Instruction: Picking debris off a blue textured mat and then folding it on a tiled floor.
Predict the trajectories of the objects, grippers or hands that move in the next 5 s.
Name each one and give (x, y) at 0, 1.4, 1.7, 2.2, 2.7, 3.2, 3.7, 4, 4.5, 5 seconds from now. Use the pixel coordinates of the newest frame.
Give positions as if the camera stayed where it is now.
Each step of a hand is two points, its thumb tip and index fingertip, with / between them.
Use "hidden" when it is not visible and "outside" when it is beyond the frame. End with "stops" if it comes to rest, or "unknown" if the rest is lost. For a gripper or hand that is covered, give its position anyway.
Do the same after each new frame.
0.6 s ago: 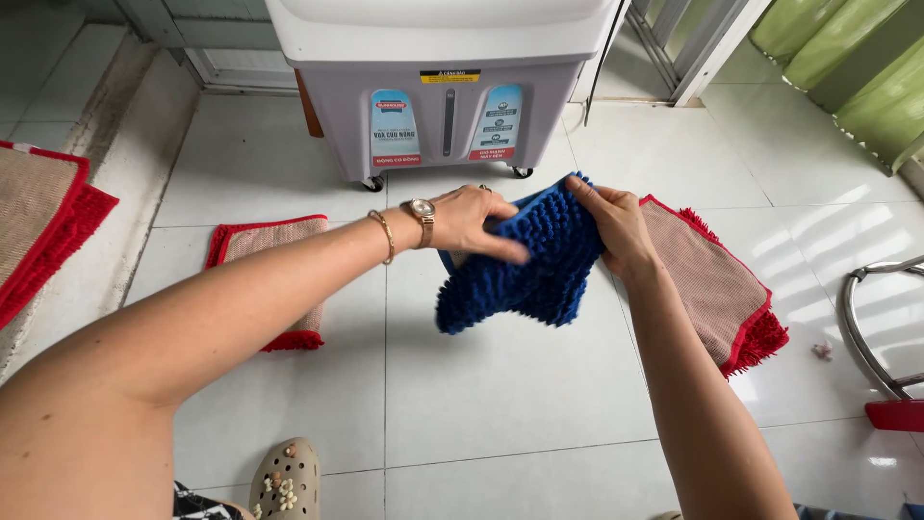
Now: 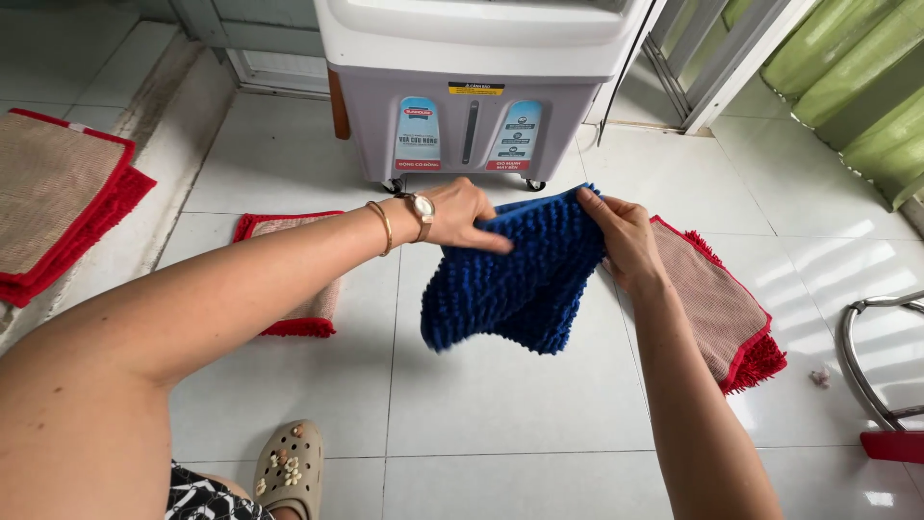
blue textured chenille mat: (513, 272) (441, 185) (436, 199) (443, 210) (470, 254) (470, 211) (475, 212) (466, 214) (447, 218) (502, 196)
left hand: (505, 252)/(455, 226) (467, 126)/(460, 142) (470, 132)/(456, 151) (486, 154)/(490, 169) (468, 218)/(487, 188) (480, 184)/(491, 150) (484, 184)/(496, 150) (474, 187)/(484, 155) (455, 178)/(472, 166) (448, 131)/(468, 176)
right hand: (584, 195)/(570, 206) (455, 328)/(469, 289) (509, 146)/(541, 105) (538, 193)/(523, 174) (517, 186)/(504, 197) (503, 181)/(506, 176) (518, 179)/(512, 181) (555, 186)/(547, 192) (539, 193)/(529, 190) (457, 207)/(465, 170)

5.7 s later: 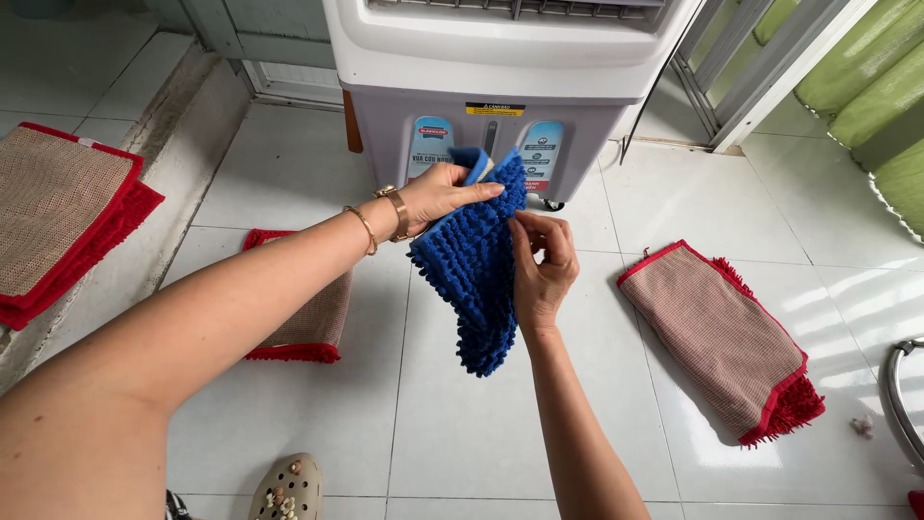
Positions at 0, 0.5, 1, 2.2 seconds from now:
right hand: (513, 222)/(518, 216) (494, 231)/(498, 215) (564, 226)/(555, 225) (497, 231)/(499, 218)

